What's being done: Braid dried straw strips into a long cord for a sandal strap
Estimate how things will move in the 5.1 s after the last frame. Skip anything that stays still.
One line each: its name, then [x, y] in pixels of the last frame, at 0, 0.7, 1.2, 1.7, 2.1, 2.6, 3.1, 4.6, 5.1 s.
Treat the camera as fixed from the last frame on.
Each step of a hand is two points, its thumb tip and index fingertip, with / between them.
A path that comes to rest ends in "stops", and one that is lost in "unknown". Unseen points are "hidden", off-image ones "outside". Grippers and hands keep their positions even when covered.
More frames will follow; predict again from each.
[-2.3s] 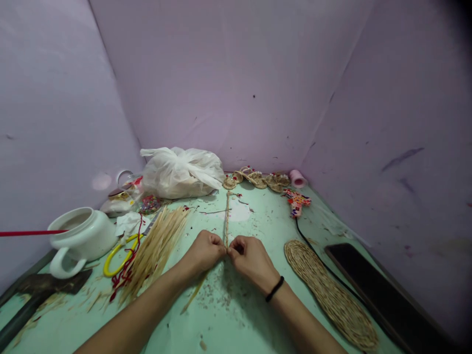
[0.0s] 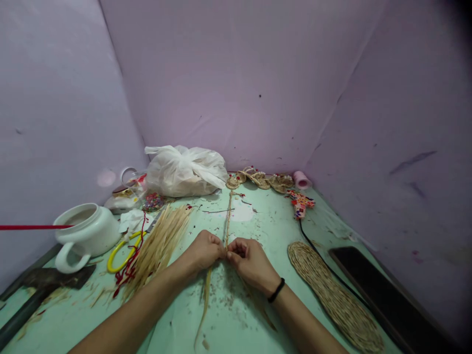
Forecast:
left hand: [224, 256]/[219, 258] [223, 257]/[222, 258] [219, 259]/[220, 264] [236, 284]/[237, 286] [226, 259]/[228, 264] [224, 262]/[222, 267] [223, 260]/[223, 262] [183, 230]/[182, 231] [180, 226]/[181, 230]
right hand: [230, 255]/[228, 258] [229, 251]/[231, 260] [226, 255]/[230, 261] [226, 259]/[228, 260] [226, 259]/[228, 259] [232, 267]/[230, 275] [230, 250]/[228, 256] [224, 259]/[229, 267] [225, 258]/[228, 266]

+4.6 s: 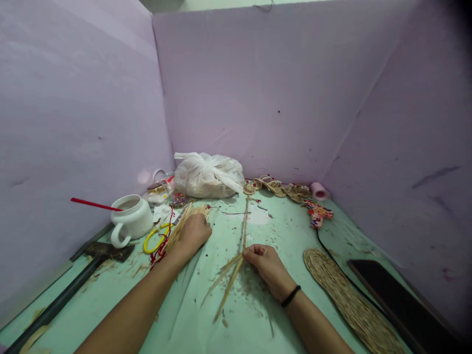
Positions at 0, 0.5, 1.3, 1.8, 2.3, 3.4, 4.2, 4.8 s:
dried straw strip: hidden hidden [215, 273] [207, 302] [212, 293] hidden hidden hidden
left hand: [205, 225]/[204, 227] [203, 222]/[203, 224] [242, 254]/[237, 262] [241, 255]/[241, 262] [241, 256]/[236, 257] [247, 259]/[247, 261] [246, 258]/[241, 255] [246, 256]/[243, 258]
right hand: [243, 252]/[247, 261] [243, 253]/[246, 260] [244, 253]/[246, 258] [244, 253]/[249, 258] [244, 254]/[248, 256] [249, 261]/[249, 261] [253, 263]/[251, 269] [252, 246]/[253, 250]

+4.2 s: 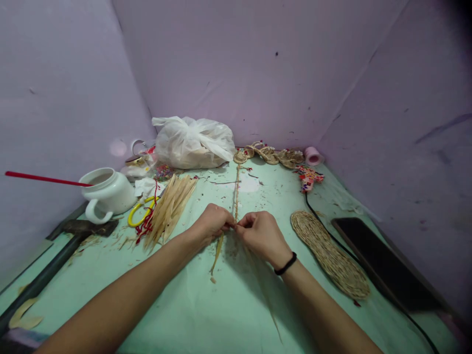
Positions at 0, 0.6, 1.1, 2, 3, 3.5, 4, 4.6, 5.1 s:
left hand: [232, 224]/[227, 222] [233, 223]/[230, 225] [227, 226]/[229, 229] [228, 224]/[225, 226] [229, 225]/[226, 227] [226, 221]/[224, 222] [222, 228]/[219, 236] [229, 221]/[230, 227] [224, 227]/[223, 228]
right hand: [239, 228]/[238, 234] [238, 213]/[239, 217] [229, 222]/[234, 229] [253, 260]/[255, 249] [254, 266]/[260, 255] [226, 215]/[224, 212] [226, 220]/[228, 226] [224, 218]/[228, 223] [232, 226]/[233, 233]

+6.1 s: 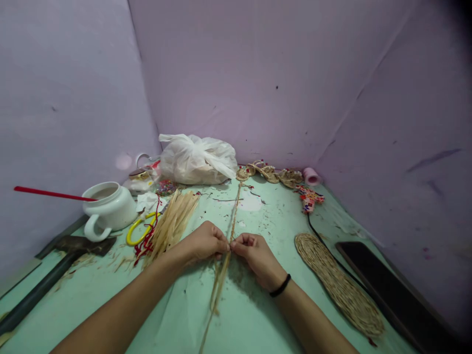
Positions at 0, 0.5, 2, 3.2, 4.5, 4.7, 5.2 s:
dried straw strip: hidden hidden hidden hidden [192, 238] [205, 224] [279, 270]
left hand: [227, 250]/[226, 255] [195, 208]/[194, 210] [233, 248]/[228, 253] unknown
right hand: [230, 244]/[235, 249] [229, 243]/[232, 250] [229, 248]/[232, 250] [226, 199]/[225, 203] [194, 211]/[195, 212] [209, 190]/[210, 189] [249, 238]/[247, 234]

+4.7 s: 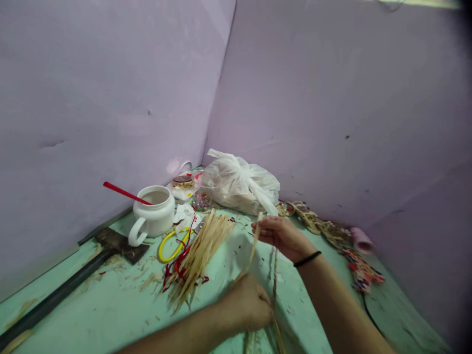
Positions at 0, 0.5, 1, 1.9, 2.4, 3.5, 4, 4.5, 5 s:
braided straw cord: [275, 278] [286, 288] [287, 287] [289, 285] [284, 284] [286, 288] [283, 285] stops
dried straw strip: [248, 265] outside outside outside hidden hidden hidden hidden hidden
left hand: [266, 318]/[271, 323] [282, 319]/[275, 323] [292, 319]/[280, 323] [290, 320]/[277, 323] [272, 315]/[271, 323] [280, 326]/[278, 327] [270, 316]/[272, 322] [269, 316]/[267, 330] outside
right hand: [259, 226]/[261, 226] [309, 313]/[302, 303] [291, 321]/[286, 318] [288, 324]/[286, 326] [286, 323]/[289, 331] [279, 317]/[288, 327] [278, 313]/[292, 331] [279, 318]/[284, 324] [283, 318]/[286, 325]

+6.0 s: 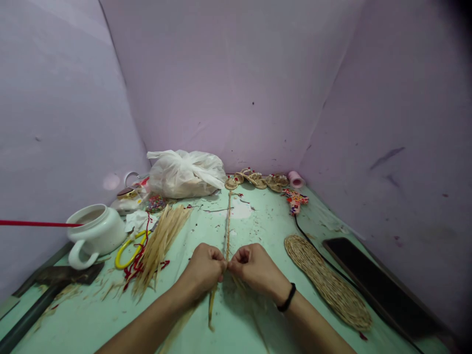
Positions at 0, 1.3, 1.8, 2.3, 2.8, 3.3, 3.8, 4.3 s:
left hand: [223, 268]/[225, 272] [218, 273]/[217, 280] [230, 283]/[226, 295] [227, 269]/[225, 275] [226, 271]/[221, 273] [227, 271]/[225, 274] [219, 274]/[219, 279] [175, 221]/[176, 224]
right hand: [233, 266]/[234, 272] [228, 266]/[233, 267] [229, 269]/[232, 269] [229, 270]/[230, 267] [232, 280]/[230, 290] [232, 256]/[233, 266] [223, 269]/[229, 274] [223, 267]/[227, 273]

